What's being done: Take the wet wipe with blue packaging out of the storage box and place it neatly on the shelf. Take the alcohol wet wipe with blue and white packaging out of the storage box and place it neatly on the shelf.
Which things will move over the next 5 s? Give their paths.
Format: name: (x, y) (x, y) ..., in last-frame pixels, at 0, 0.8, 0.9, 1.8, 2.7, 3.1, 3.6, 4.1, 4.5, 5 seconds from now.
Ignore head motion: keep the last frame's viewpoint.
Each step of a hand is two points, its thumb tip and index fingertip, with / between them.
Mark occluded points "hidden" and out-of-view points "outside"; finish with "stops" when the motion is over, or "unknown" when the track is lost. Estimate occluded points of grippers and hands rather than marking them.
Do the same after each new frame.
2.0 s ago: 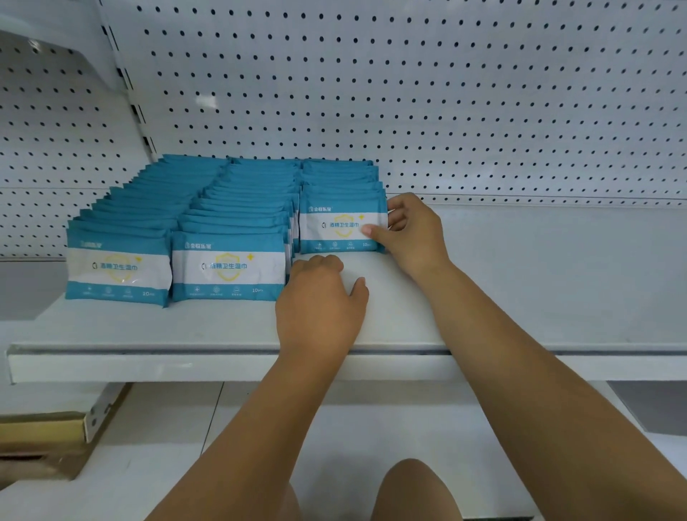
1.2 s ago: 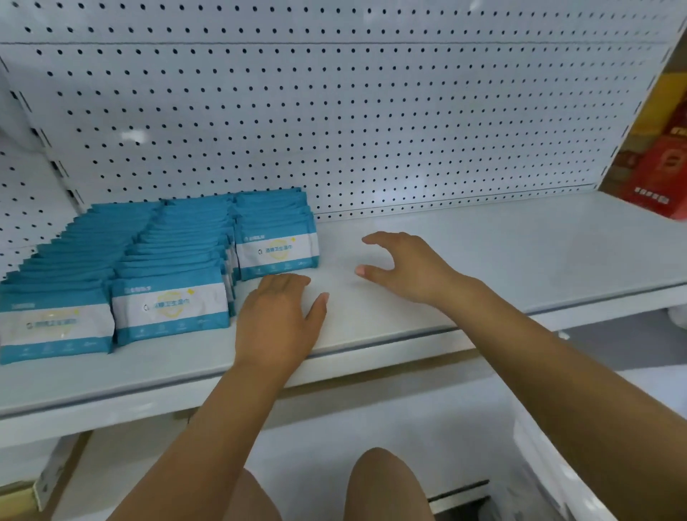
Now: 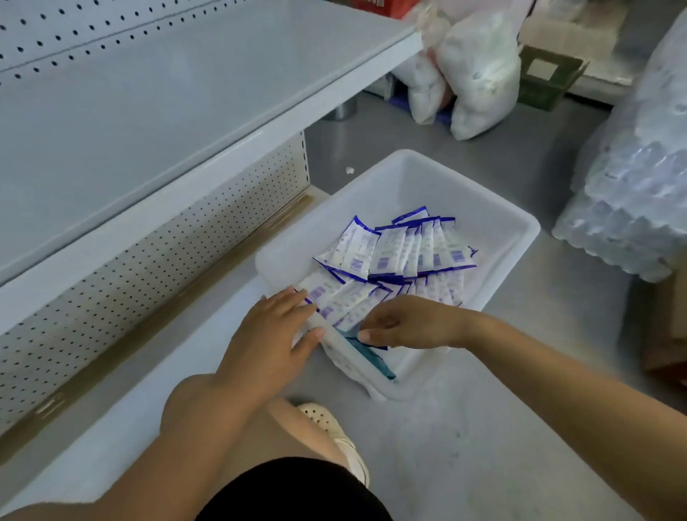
teal wet wipe pack: (370, 358) (376, 354) (363, 332) outside outside outside outside outside stops
left hand: (321, 328)/(313, 311) (320, 315)/(322, 310) (322, 308)/(324, 302) outside outside outside outside outside (26, 230)/(5, 195) (313, 254)/(298, 224)
right hand: (357, 334)/(373, 344) (366, 327)/(369, 340) (370, 307)/(376, 325) (84, 228)/(105, 225) outside outside outside outside (166, 167)/(154, 124) (392, 216)/(395, 212)

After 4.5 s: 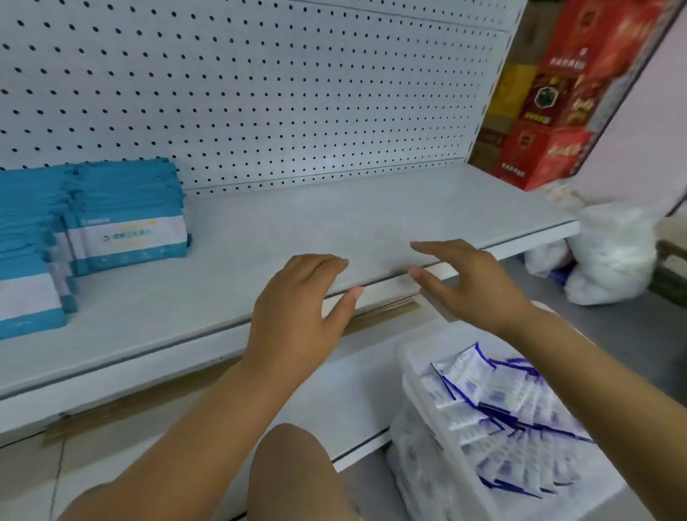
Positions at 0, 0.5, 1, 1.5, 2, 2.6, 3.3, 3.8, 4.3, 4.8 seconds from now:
blue and white alcohol wipe pack: hidden hidden hidden hidden (464, 406) (518, 417) (430, 213) (299, 156) (213, 125) (225, 171)
blue and white alcohol wipe pack: hidden hidden hidden hidden hidden (464, 401) (398, 241) (279, 195) (164, 150) (120, 150)
blue and white alcohol wipe pack: hidden hidden hidden hidden hidden (463, 394) (398, 253) (265, 207) (105, 144) (59, 160)
blue and white alcohol wipe pack: hidden hidden hidden hidden hidden (454, 388) (346, 217) (212, 166) (87, 151) (45, 167)
left hand: (353, 289)/(343, 266) (467, 365)/(454, 335) (459, 413)/(441, 388) (456, 412)/(439, 395) (455, 414)/(440, 390) (494, 389)/(481, 373) (388, 211)/(373, 216) (253, 143)/(254, 161) (131, 122)/(123, 138) (81, 129)/(72, 152)
right hand: (414, 274)/(411, 246) (536, 361)/(536, 358) (503, 481)/(477, 411) (470, 430)/(459, 400) (456, 401)/(453, 384) (499, 377)/(489, 379) (449, 206)/(433, 222) (314, 161)/(312, 167) (229, 138)/(229, 141) (240, 179)/(251, 178)

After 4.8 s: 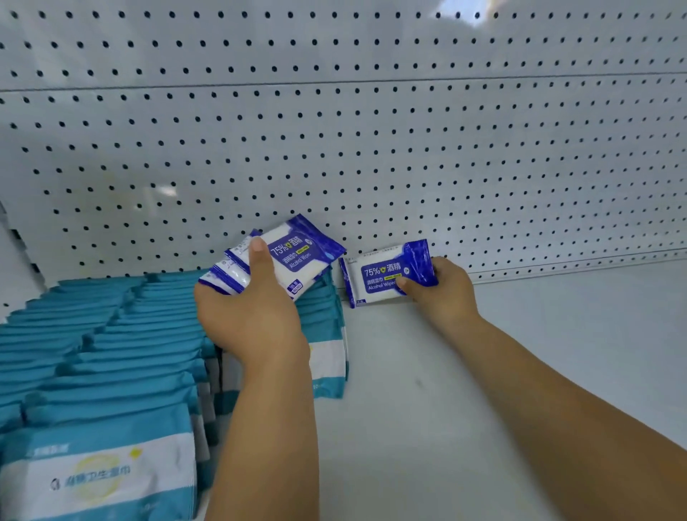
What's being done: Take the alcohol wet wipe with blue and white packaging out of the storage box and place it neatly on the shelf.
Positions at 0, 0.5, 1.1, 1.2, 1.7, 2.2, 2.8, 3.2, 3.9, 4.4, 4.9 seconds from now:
blue and white alcohol wipe pack: (388, 273) (381, 277) (383, 297) (383, 297) (383, 297) hidden hidden hidden hidden hidden hidden
blue and white alcohol wipe pack: (288, 256) (309, 256) (387, 257) (401, 256) (385, 286) (383, 283) (383, 295) (382, 306) (382, 306) hidden hidden
blue and white alcohol wipe pack: (231, 273) (247, 267) (325, 266) (321, 262) (304, 261) (315, 260) (364, 278) (386, 266) (389, 286) (386, 289) (390, 311)
blue and white alcohol wipe pack: (216, 281) (233, 274) (283, 260) (284, 245) (264, 245) (278, 240) (349, 237) (307, 255) (295, 254) (313, 256) (371, 270)
left hand: (258, 238)/(244, 262) (276, 236)/(261, 253) (316, 232)/(307, 244) (292, 233)/(283, 247) (265, 239)/(257, 263) (273, 238)/(267, 261) (327, 230)/(319, 253) (291, 240)/(290, 243) (280, 249)/(274, 249) (291, 246)/(288, 244) (347, 251)/(339, 246)
right hand: (399, 280)/(412, 279) (406, 262)/(431, 247) (399, 254)/(398, 249) (412, 250)/(416, 245) (394, 291)/(406, 275) (394, 271)/(428, 248) (381, 272)/(383, 256) (400, 260)/(405, 247) (399, 279)/(413, 268) (404, 264)/(429, 245) (390, 261)/(392, 253)

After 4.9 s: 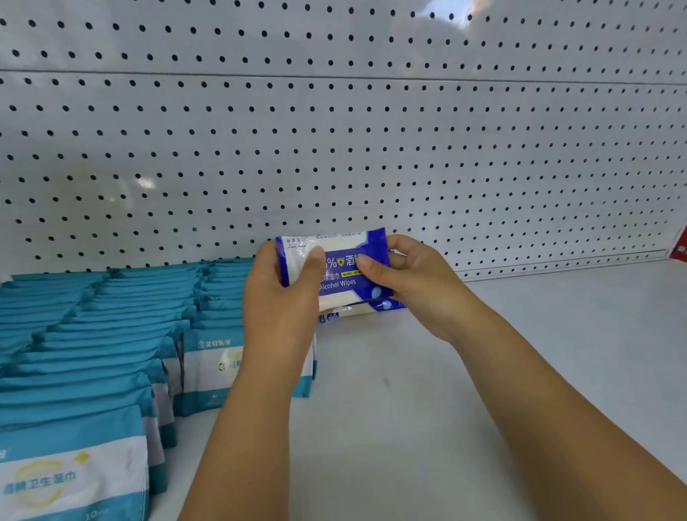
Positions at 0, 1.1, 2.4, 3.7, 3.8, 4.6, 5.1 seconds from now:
blue and white alcohol wipe pack: (335, 269) (358, 290) (362, 310) stops
blue and white alcohol wipe pack: hidden hidden outside outside outside outside (621, 469)
blue and white alcohol wipe pack: hidden hidden hidden hidden hidden outside (440, 343)
blue and white alcohol wipe pack: hidden hidden hidden hidden hidden outside (426, 346)
left hand: (316, 249)/(308, 243) (330, 294)/(301, 270) outside outside outside outside (487, 361)/(481, 328)
right hand: (359, 259)/(364, 252) (368, 292)/(398, 273) outside outside outside outside (553, 313)/(556, 314)

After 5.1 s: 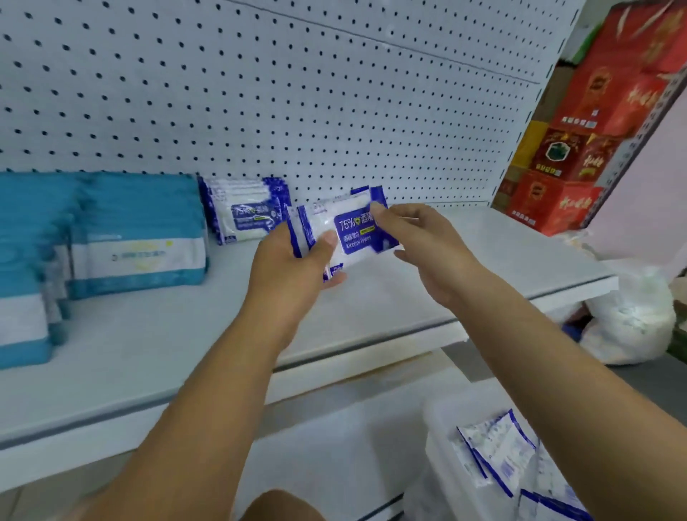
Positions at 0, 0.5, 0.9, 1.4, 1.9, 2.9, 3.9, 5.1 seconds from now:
blue and white alcohol wipe pack: (346, 229) (188, 158) (209, 164) (246, 176) (236, 202) (217, 182) stops
blue and white alcohol wipe pack: (302, 229) (157, 157) (178, 156) (190, 173) (168, 162) (207, 172) (263, 240) (248, 220)
blue and white alcohol wipe pack: (292, 231) (133, 161) (154, 155) (146, 157) (109, 151) (145, 155) (154, 163) (149, 160)
left hand: (329, 235)/(329, 216) (185, 153)/(186, 156) (193, 164)/(190, 157) (171, 166)/(166, 162) (136, 166)/(121, 159) (167, 167)/(157, 160) (151, 164)/(138, 161) (147, 165)/(135, 159)
right hand: (371, 204)/(381, 213) (240, 167)/(242, 176) (256, 182)/(264, 190) (280, 190)/(284, 193) (261, 219)/(280, 219) (276, 169)/(276, 188) (261, 231)/(276, 228) (255, 217)/(281, 198)

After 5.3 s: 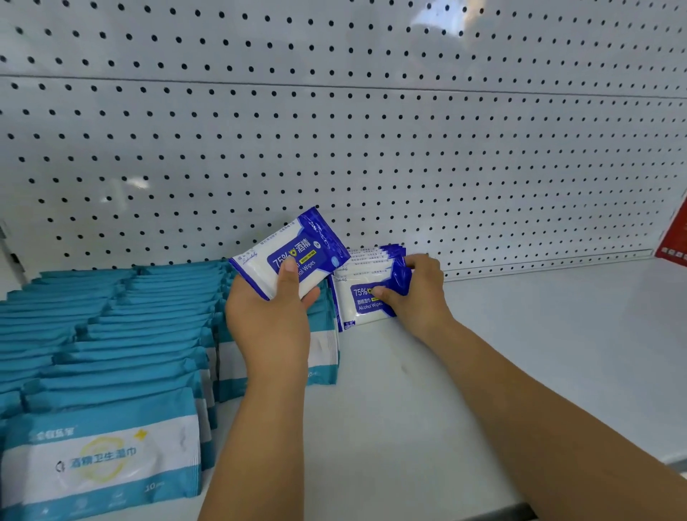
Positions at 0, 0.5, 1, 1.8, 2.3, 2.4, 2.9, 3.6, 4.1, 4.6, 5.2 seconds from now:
blue and white alcohol wipe pack: (368, 294) (385, 324) (385, 324) (385, 324) hidden hidden hidden hidden hidden hidden hidden
blue and white alcohol wipe pack: (291, 256) (302, 259) (365, 278) (386, 314) (384, 295) (383, 296) (377, 298) (414, 336) hidden hidden hidden
left hand: (287, 258)/(274, 249) (297, 260)/(284, 253) (342, 268)/(337, 268) (346, 295)/(310, 285) (345, 295)/(309, 285) (346, 295)/(310, 285) (351, 302)/(323, 286) (592, 377)/(555, 327) outside outside outside
right hand: (372, 290)/(401, 261) (390, 276)/(415, 259) (383, 269)/(383, 264) (386, 323)/(397, 306) (386, 304)/(407, 264) (382, 306)/(409, 265) (375, 301)/(415, 260) (672, 383)/(656, 343) outside outside outside

